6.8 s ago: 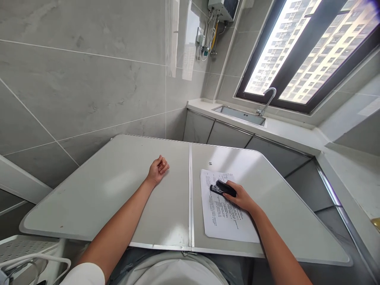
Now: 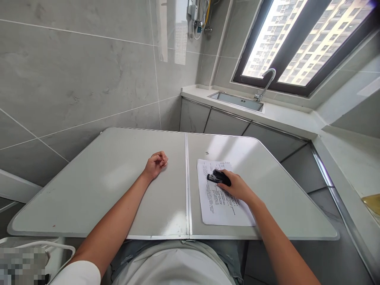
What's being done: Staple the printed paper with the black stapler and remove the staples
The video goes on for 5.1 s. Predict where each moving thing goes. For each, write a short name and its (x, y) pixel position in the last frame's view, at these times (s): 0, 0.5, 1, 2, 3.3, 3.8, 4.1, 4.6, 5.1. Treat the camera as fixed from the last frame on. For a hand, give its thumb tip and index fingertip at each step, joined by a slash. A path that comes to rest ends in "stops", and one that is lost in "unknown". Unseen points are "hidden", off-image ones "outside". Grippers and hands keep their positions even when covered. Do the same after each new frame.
black stapler: (219, 178) (205, 181) (169, 181) (152, 178) stops
printed paper: (223, 192) (207, 198) (169, 199) (149, 193) stops
left hand: (163, 161)/(163, 160) (165, 161)/(166, 161) (144, 151)/(140, 152) (126, 150)/(123, 150) (125, 148)/(124, 151) (133, 150)/(130, 153) (138, 154)/(138, 156) stops
right hand: (220, 182)/(219, 173) (205, 183)/(202, 178) (172, 186)/(171, 182) (204, 156)/(201, 152) (158, 147)/(157, 148) (166, 144)/(166, 147) (186, 160)/(186, 164) (183, 163)/(185, 166) (184, 164)/(186, 166)

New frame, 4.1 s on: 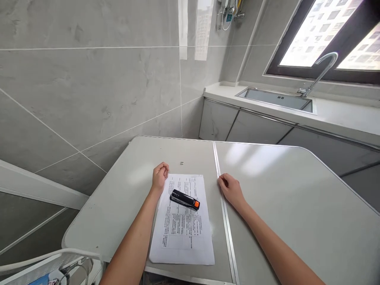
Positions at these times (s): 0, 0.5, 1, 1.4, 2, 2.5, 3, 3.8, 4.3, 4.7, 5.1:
black stapler: (185, 200) (185, 200) (185, 200) (185, 200) (185, 200) (185, 200) (185, 200) (185, 200) (185, 200) (185, 200) (215, 201)
printed paper: (183, 217) (183, 217) (183, 217) (183, 217) (183, 217) (183, 217) (183, 217) (199, 225) (217, 219) stops
left hand: (168, 171)/(168, 172) (171, 171)/(172, 173) (171, 170)/(170, 174) (171, 171)/(171, 173) (174, 173)/(175, 176) (173, 172)/(174, 175) (170, 170)/(170, 172) (158, 167)/(153, 172) (173, 171)/(170, 174) (188, 177)/(188, 180) (206, 178)/(208, 181)
right hand: (220, 179)/(221, 185) (217, 182)/(220, 186) (218, 183)/(220, 187) (219, 183)/(223, 186) (217, 184)/(217, 189) (207, 191)/(203, 190) (205, 196)/(206, 194) (219, 199)/(217, 200) (237, 198)/(236, 198) (235, 193)/(235, 196) (220, 207)/(217, 200)

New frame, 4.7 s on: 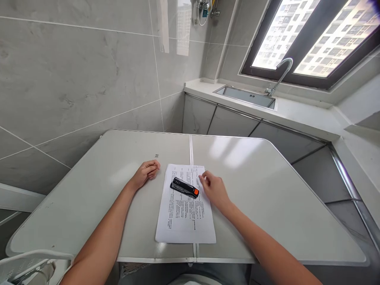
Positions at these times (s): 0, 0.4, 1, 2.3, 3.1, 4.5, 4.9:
black stapler: (185, 188) (184, 188) (187, 185) (188, 184) (190, 182) (191, 179) (191, 189)
left hand: (158, 167)/(159, 170) (177, 168)/(179, 171) (168, 167)/(164, 171) (166, 156)/(174, 158) (166, 157)/(174, 158) (165, 161)/(170, 161) (160, 160)/(163, 163)
right hand: (201, 179)/(202, 182) (188, 193)/(186, 187) (192, 188)/(189, 182) (205, 183)/(216, 186) (197, 188)/(190, 184) (197, 183)/(194, 179) (192, 192)/(192, 185)

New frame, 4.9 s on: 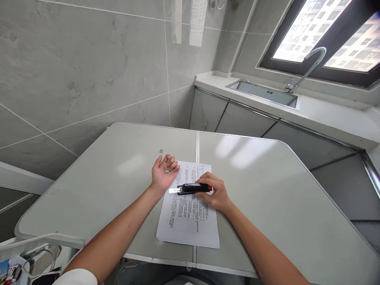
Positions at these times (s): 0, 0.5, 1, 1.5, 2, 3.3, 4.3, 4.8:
right hand: (196, 192)/(196, 185) (194, 195)/(194, 188) (194, 195)/(196, 190) (194, 195)/(197, 190) (195, 195)/(197, 191) (203, 191)/(200, 183) (172, 178)/(168, 180) (172, 178)/(168, 183)

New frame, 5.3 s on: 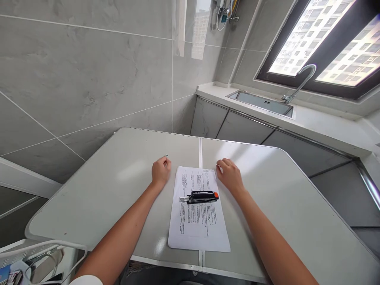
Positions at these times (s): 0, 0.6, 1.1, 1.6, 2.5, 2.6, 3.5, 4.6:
black stapler: (202, 197) (202, 197) (202, 197) (202, 197) (205, 195) (208, 191) (212, 185) (215, 183)
small strip of staples: (166, 156) (171, 159) (175, 162) hidden hidden hidden hidden hidden
left hand: (171, 161)/(170, 165) (167, 163)/(171, 159) (177, 163)/(178, 161) (182, 166)/(183, 161) (192, 174)/(192, 171) (192, 174)/(192, 171) (197, 186)/(199, 181) (195, 183)/(196, 177)
right hand: (219, 166)/(216, 169) (230, 165)/(227, 166) (229, 165)/(226, 165) (226, 167)/(223, 170) (206, 198)/(204, 191) (208, 195)/(207, 188) (211, 189)/(211, 184) (216, 186)/(215, 180)

